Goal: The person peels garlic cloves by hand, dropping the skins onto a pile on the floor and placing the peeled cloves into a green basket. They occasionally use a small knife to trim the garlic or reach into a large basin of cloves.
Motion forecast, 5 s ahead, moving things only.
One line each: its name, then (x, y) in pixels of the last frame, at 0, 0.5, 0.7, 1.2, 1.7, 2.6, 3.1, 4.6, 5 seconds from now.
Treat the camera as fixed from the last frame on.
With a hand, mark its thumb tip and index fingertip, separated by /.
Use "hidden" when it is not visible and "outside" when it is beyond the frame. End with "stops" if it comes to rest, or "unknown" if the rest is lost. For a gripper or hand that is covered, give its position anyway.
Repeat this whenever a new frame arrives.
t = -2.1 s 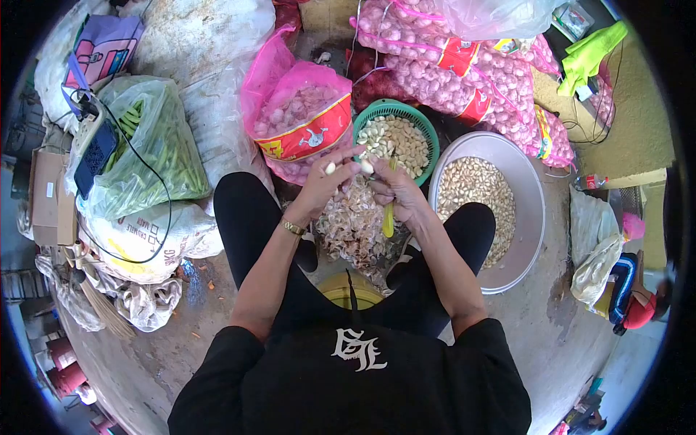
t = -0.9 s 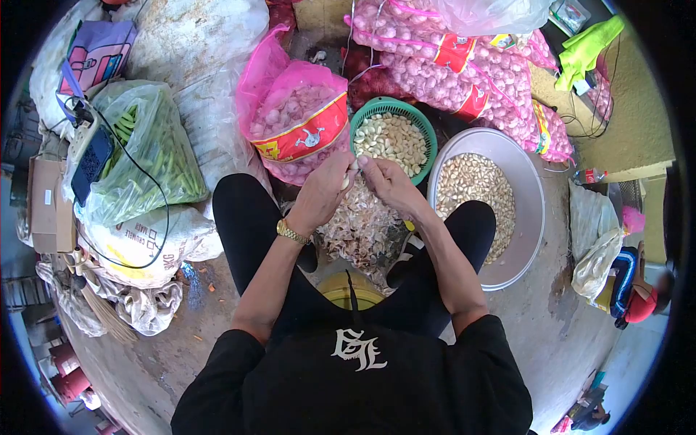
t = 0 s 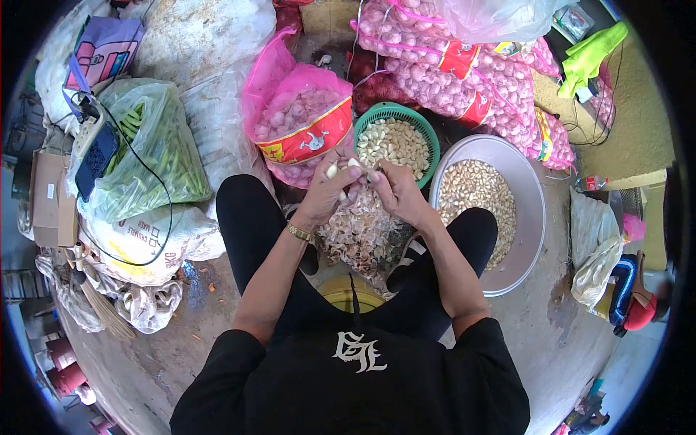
small knife with yellow-green handle: (399, 208) (394, 199) (387, 200) (391, 182) (389, 178) (396, 169) stops
handful of garlic cloves: (333, 174) (313, 168) (312, 166) (313, 167) (328, 173) (329, 167) (333, 168) (344, 167) (343, 167)
garlic clove: (355, 164) (339, 151) (340, 150) (341, 157) (354, 164) (362, 157) (364, 156) (373, 154) (372, 155)
left hand: (358, 166)/(355, 161) (336, 158)/(344, 142) (337, 160)/(340, 143) (342, 167)/(341, 148) (356, 173)/(353, 156) (356, 160)/(360, 151) (355, 157)/(362, 151) (367, 155)/(381, 155) (365, 154)/(380, 156)
right hand: (369, 175)/(376, 180) (363, 209)/(375, 194) (359, 206)/(371, 194) (366, 179)/(365, 172) (364, 175)/(365, 177) (372, 156)/(368, 156) (373, 154)/(369, 153) (382, 163)/(378, 161) (379, 163)/(378, 165)

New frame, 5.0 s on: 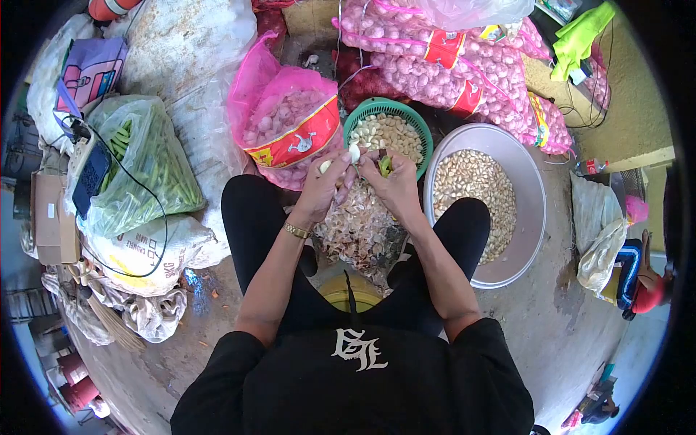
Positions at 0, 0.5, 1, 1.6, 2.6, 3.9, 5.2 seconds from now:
small knife with yellow-green handle: (385, 167) (385, 187) (379, 205) (347, 187) (361, 178) (354, 173) (364, 162)
handful of garlic cloves: (326, 167) (336, 157) (337, 160) (325, 170) (311, 178) (309, 178) (328, 185)
garlic clove: (355, 153) (361, 133) hidden hidden hidden hidden hidden
left hand: (346, 153)/(363, 154) (351, 132)/(368, 134) (328, 131)/(351, 139) (311, 148)/(335, 149) (333, 167)/(338, 168) (329, 173)/(335, 179) (339, 167)/(352, 167)
right hand: (363, 161)/(362, 163) (365, 191)/(369, 191) (366, 213)/(361, 204) (328, 185)/(332, 172) (339, 172)/(346, 169) (339, 182)/(347, 168) (350, 164)/(367, 161)

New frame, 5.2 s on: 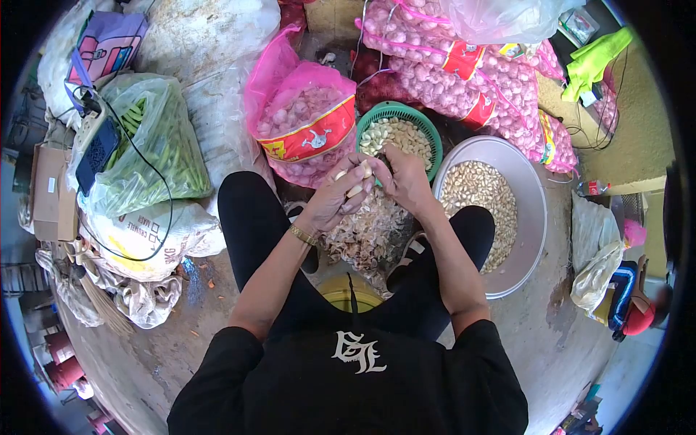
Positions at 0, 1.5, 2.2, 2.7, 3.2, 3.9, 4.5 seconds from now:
small knife with yellow-green handle: (383, 163) (385, 185) (391, 172) (383, 175) (388, 184) (385, 168) (387, 168)
handful of garlic cloves: (347, 183) (320, 167) (330, 171) (332, 168) (321, 163) (324, 168) (329, 171)
garlic clove: (364, 165) (343, 154) (357, 155) (361, 165) (352, 155) (354, 161) (345, 154)
left hand: (360, 166)/(372, 167) (334, 150)/(340, 148) (353, 161)/(350, 157) (356, 157)/(360, 155) (343, 151)/(346, 150) (347, 157)/(351, 157) (340, 153)/(351, 159)
right hand: (369, 164)/(386, 163) (356, 174)/(361, 166) (370, 164)/(374, 158) (383, 180)/(375, 158) (381, 189)/(374, 175) (361, 163)/(363, 162) (363, 162)/(366, 166)

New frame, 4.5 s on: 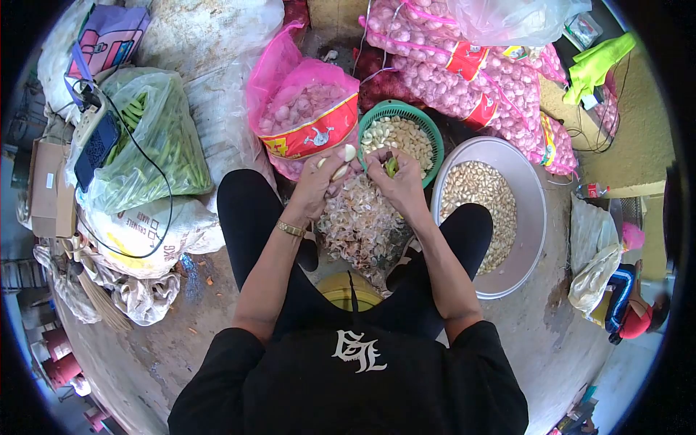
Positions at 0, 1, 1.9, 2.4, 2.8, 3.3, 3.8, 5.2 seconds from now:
small knife with yellow-green handle: (391, 167) (411, 168) (428, 177) (449, 174) (415, 177) (399, 172) (396, 198) (386, 162)
handful of garlic cloves: (333, 170) (360, 172) (378, 171) (395, 158) (379, 167) (334, 163) (327, 166) (339, 171)
garlic clove: (349, 152) (382, 157) (390, 151) hidden hidden hidden hidden hidden
left hand: (345, 151)/(355, 158) (379, 161)/(382, 151) (381, 148)/(393, 154) (404, 133)/(409, 141) (381, 142)/(396, 151) (355, 155)/(362, 155) (351, 158)/(354, 161) (359, 164)/(367, 156)
right hand: (368, 161)/(370, 165) (393, 159)/(389, 157) (408, 164)/(402, 163) (431, 154)/(428, 154) (399, 170)/(400, 159) (377, 163)/(377, 158) (373, 154)/(372, 164) (372, 162)/(383, 159)

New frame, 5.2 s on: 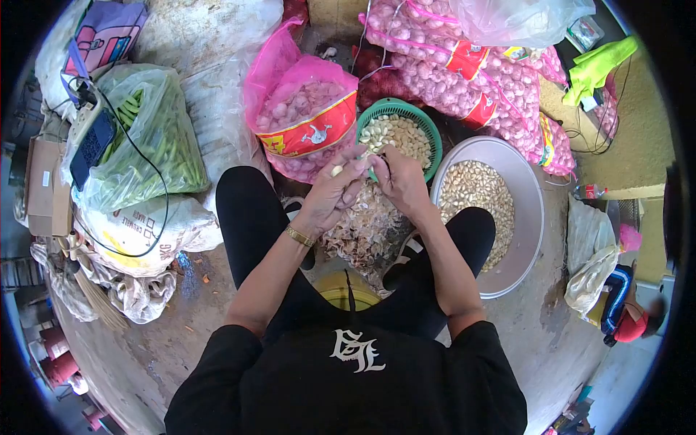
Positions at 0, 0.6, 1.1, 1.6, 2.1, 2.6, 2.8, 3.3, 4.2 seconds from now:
small knife with yellow-green handle: (385, 162) (379, 174) (378, 194) (379, 191) (391, 173) (394, 172) (396, 170) (391, 166) (388, 168)
handful of garlic cloves: (337, 171) (336, 166) (327, 166) (322, 167) (329, 165) stops
garlic clove: (367, 157) (362, 159) (341, 142) (333, 140) (356, 149) stops
left hand: (358, 163)/(366, 156) (356, 160)/(359, 155) (329, 144)/(345, 139) (320, 142)/(336, 135) (347, 152)/(356, 146) (348, 155)/(358, 145) (352, 155)/(365, 148) (351, 152)/(364, 158) (346, 148)/(360, 145)
right hand: (370, 162)/(382, 158) (363, 179)/(379, 174) (363, 196)/(369, 180) (354, 196)/(363, 184) (364, 162)/(361, 160) (367, 160)/(363, 160) (369, 159)/(365, 159) (362, 160)/(365, 159) (364, 156)/(359, 155)

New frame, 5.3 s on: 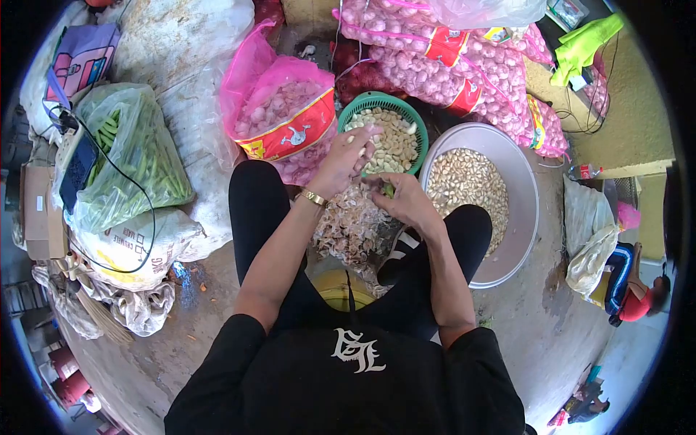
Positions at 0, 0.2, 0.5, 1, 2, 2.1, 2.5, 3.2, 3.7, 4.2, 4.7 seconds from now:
small knife with yellow-green handle: (388, 189) (378, 193) (359, 172) (350, 173) (365, 198) (361, 201) (366, 200) (372, 217) (381, 221) (390, 212) (399, 203)
handful of garlic cloves: (355, 145) (344, 155) (331, 165) (317, 176) (298, 167) (300, 167) (298, 166) (315, 181) (315, 177) (294, 168) (297, 168)
garlic clove: hidden hidden hidden hidden (333, 150) (334, 151) (323, 153) (333, 159) (335, 157) (329, 165) (324, 161)
left hand: (372, 128)/(381, 135) (340, 124)/(363, 132) (319, 136)/(344, 137) (312, 145)/(339, 148) (323, 158)/(332, 146) (327, 158)/(330, 144) (322, 155)/(322, 150) (330, 169)/(329, 155) (332, 163)/(330, 152) (317, 158)/(330, 154) (317, 158)/(328, 153)
right hand: (369, 193)/(374, 187) (362, 195)/(363, 192) (341, 167)/(343, 156) (328, 173)/(326, 162) (339, 156)/(341, 161) (342, 153)/(344, 159) (354, 142)/(344, 161) (339, 153)/(342, 176) (335, 156)/(340, 163) (334, 168)/(344, 165) (328, 187)/(339, 179)

